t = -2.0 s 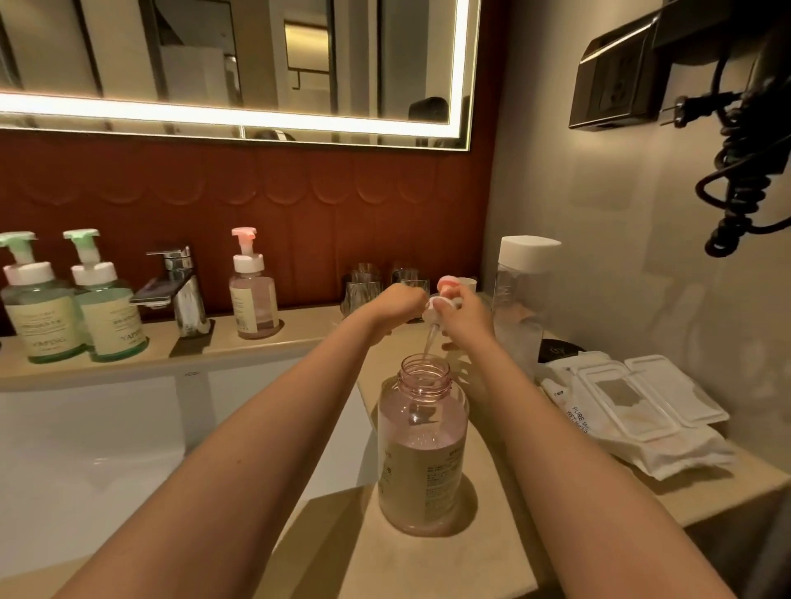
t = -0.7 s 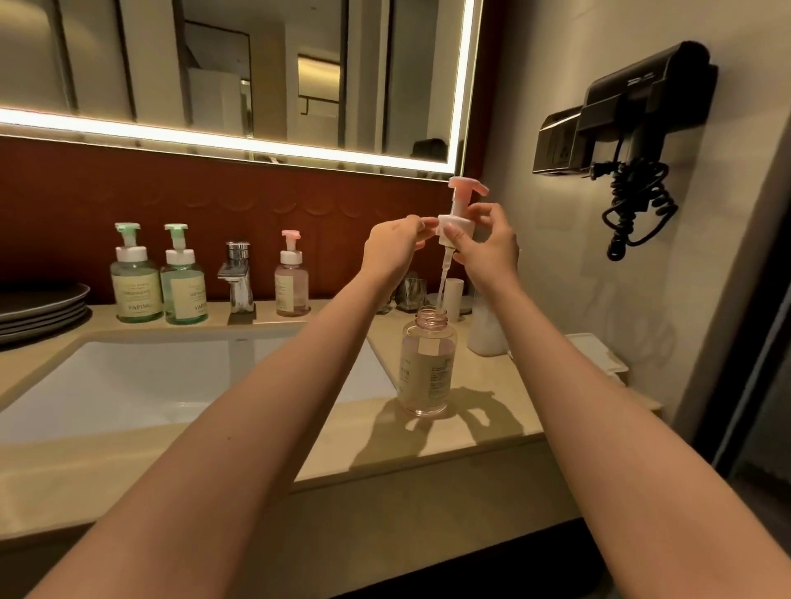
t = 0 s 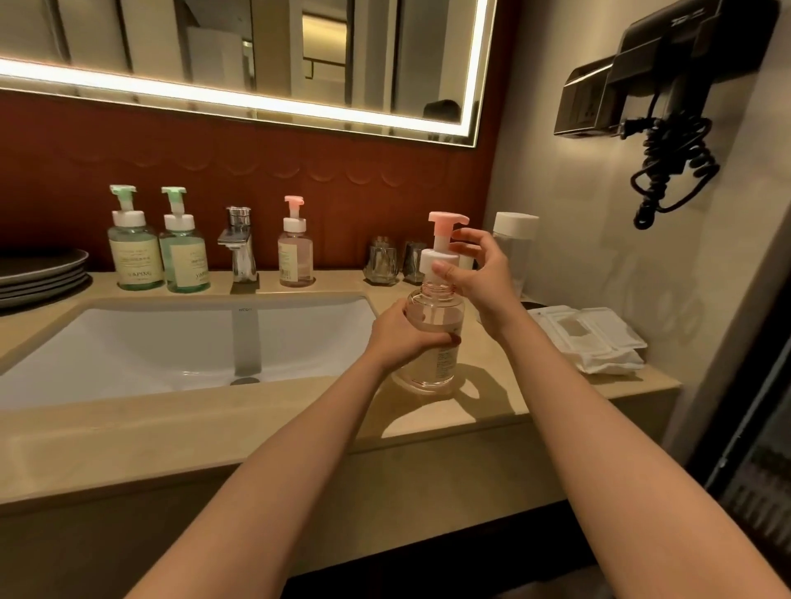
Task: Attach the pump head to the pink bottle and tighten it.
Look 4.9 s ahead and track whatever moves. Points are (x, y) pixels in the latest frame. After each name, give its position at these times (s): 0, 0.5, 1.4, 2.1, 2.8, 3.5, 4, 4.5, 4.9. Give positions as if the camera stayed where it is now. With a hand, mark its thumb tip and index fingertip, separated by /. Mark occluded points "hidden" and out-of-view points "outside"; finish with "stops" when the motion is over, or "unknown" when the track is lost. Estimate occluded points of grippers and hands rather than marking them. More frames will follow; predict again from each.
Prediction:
pink soap bottle: (433, 337) (319, 312) (276, 323) (275, 326) (276, 325) (281, 328) (283, 321) (281, 320) (306, 273)
pink and white pump head: (441, 248) (334, 240) (284, 260) (281, 261) (276, 259) (282, 262) (288, 254) (293, 265) (303, 217)
left hand: (458, 336)/(427, 302) (345, 304)/(315, 274) (296, 314)/(263, 288) (292, 312)/(258, 289) (295, 311)/(258, 287) (298, 311)/(263, 287) (291, 302)/(257, 276) (301, 313)/(261, 282) (333, 260)/(299, 244)
right hand: (431, 264)/(451, 234) (306, 258)/(330, 236) (254, 275)/(286, 260) (253, 275)/(288, 258) (258, 271)/(274, 256) (264, 272)/(286, 254) (253, 270)/(282, 249) (264, 279)/(292, 261) (309, 297)/(321, 266)

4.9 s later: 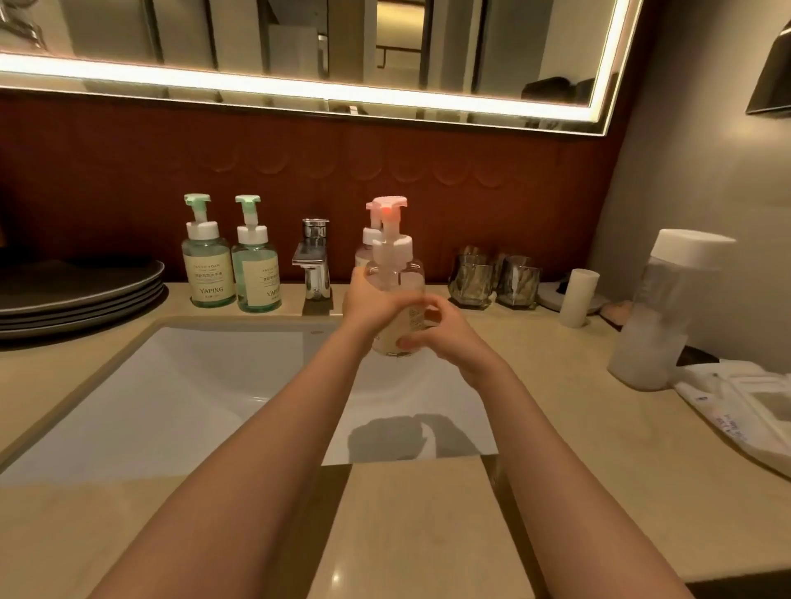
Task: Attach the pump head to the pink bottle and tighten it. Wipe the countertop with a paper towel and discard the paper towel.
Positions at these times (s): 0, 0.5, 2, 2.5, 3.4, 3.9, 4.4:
pink soap bottle: (394, 306) (437, 269) (425, 279) stops
pink and white pump head: (391, 233) (447, 214) (430, 227) stops
tall clear bottle with white cap: (665, 310) (665, 310) (665, 310) (663, 305) (656, 295) stops
left hand: (430, 294)/(385, 268) (436, 277)/(414, 259) (581, 333)/(576, 302) (674, 335)/(634, 302) (742, 402)/(734, 376) (751, 422)/(744, 374) (729, 383)/(726, 382)
right hand: (399, 341)/(411, 297) (421, 278)/(448, 264) (605, 346)/(606, 354) (643, 347)/(658, 338) outside/(790, 402) (789, 415)/outside (755, 408)/(733, 407)

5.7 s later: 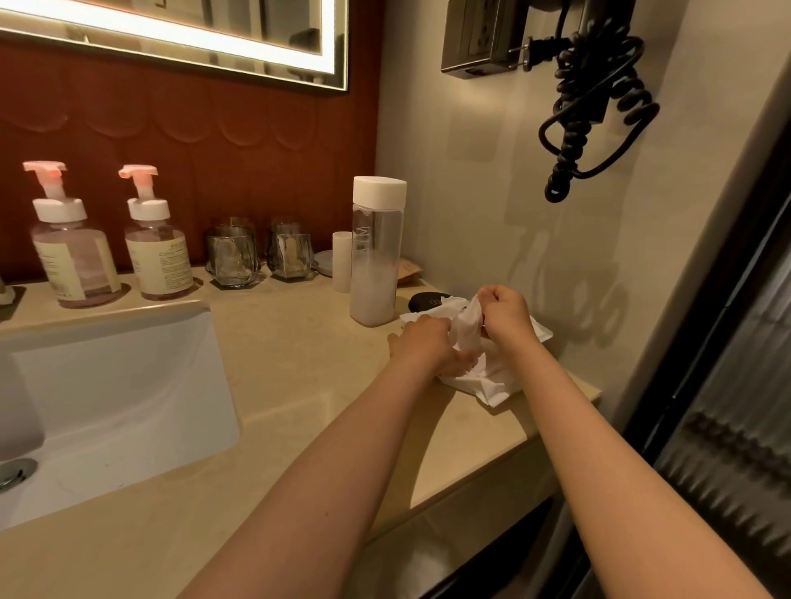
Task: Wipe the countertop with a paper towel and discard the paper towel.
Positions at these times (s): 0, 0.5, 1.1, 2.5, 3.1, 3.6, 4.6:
white paper towel: (468, 321) (475, 314) (412, 296) (272, 372) (303, 308) (256, 305) (295, 397)
left hand: (475, 354)/(451, 335) (470, 353)/(450, 337) (389, 258)/(415, 270) (250, 294)/(257, 314) (206, 296)/(210, 306) (195, 306)/(199, 314) (272, 351)/(288, 340)
right hand: (481, 288)/(468, 299) (482, 270)/(478, 289) (408, 227)/(402, 240) (250, 361)/(279, 386) (280, 316)/(285, 303) (240, 315)/(239, 302) (264, 422)/(260, 406)

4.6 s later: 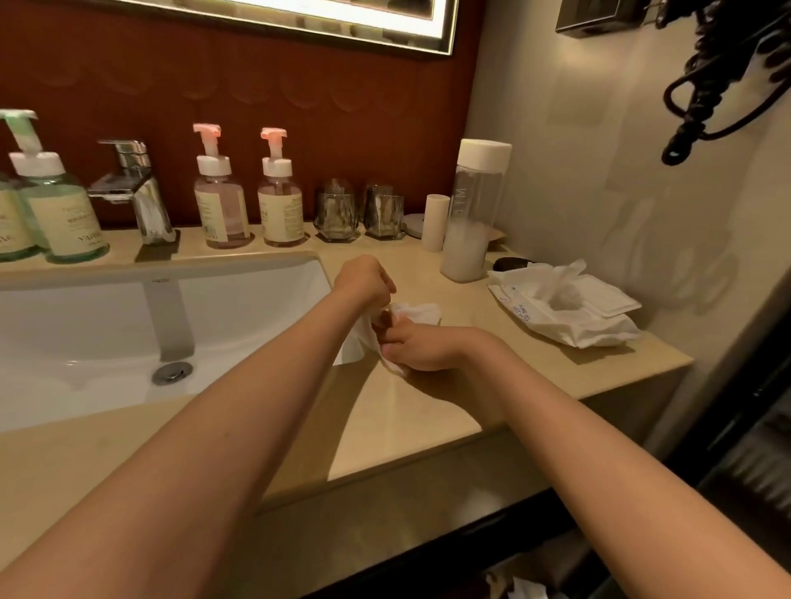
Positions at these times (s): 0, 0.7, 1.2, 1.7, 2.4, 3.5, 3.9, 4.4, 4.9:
white paper towel: (402, 331) (439, 296) (476, 347) (408, 381) (384, 425) outside outside outside outside
left hand: (382, 292)/(392, 285) (405, 284)/(411, 274) (424, 321)/(451, 298) (377, 348)/(405, 320) (352, 420)/(367, 413) outside outside outside outside
right hand: (379, 346)/(370, 336) (414, 300)/(411, 283) (465, 356)/(453, 328) (395, 404)/(387, 404) (380, 453)/(359, 460) outside outside outside outside

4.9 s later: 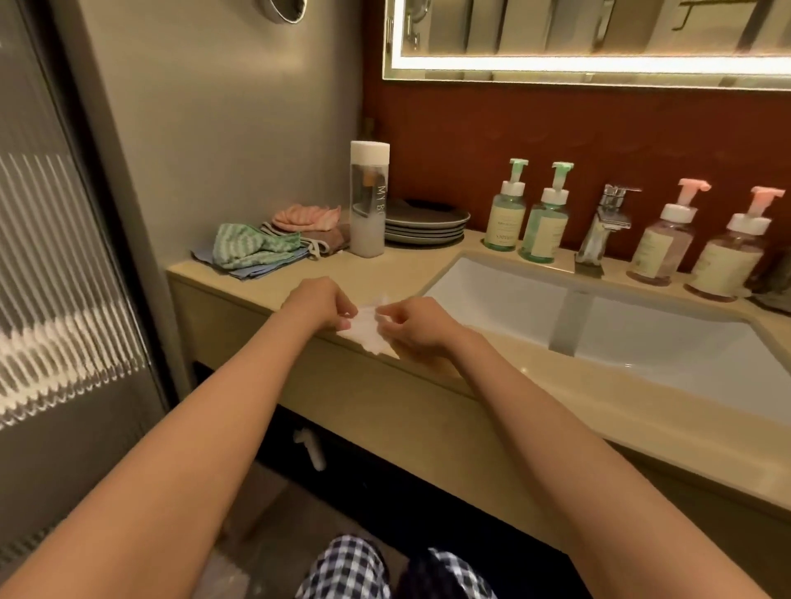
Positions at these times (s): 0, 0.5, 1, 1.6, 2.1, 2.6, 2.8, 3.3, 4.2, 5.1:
white paper towel: (368, 329) (313, 306) (320, 269) (349, 267) (344, 270) (339, 268) (334, 259) (359, 286) hidden (363, 299)
left hand: (347, 324)/(354, 309) (300, 300)/(288, 309) (314, 267)/(305, 271) (337, 271)/(360, 266) (336, 265)/(341, 250) (327, 265)/(335, 269) (311, 258)/(330, 242) (353, 272)/(366, 275) (411, 262)/(421, 256) (354, 293)/(361, 289)
right hand: (376, 320)/(372, 311) (311, 308)/(317, 314) (317, 267)/(325, 277) (352, 259)/(352, 244) (366, 266)/(359, 259) (341, 266)/(344, 270) (331, 265)/(340, 266) (358, 272)/(361, 284) (415, 257)/(411, 258) (368, 294)/(355, 296)

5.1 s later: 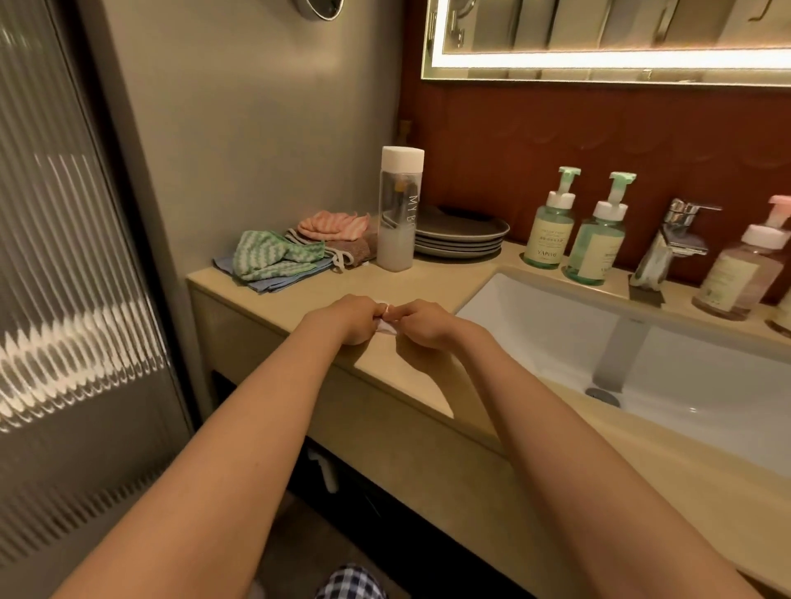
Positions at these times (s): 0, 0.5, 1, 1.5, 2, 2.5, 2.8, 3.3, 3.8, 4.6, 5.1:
white paper towel: (387, 322) (403, 359) (463, 386) (529, 385) (646, 427) (767, 487) outside outside outside outside outside
left hand: (377, 316)/(386, 310) (390, 363)/(391, 342) (462, 395)/(457, 367) (547, 373)/(531, 378) (657, 419)/(647, 409) (773, 479)/(785, 477) outside outside outside outside outside
right hand: (392, 319)/(379, 318) (421, 357)/(398, 339) (474, 380)/(465, 364) (550, 375)/(535, 364) (664, 417)/(662, 412) (782, 481)/(781, 492) outside outside unknown

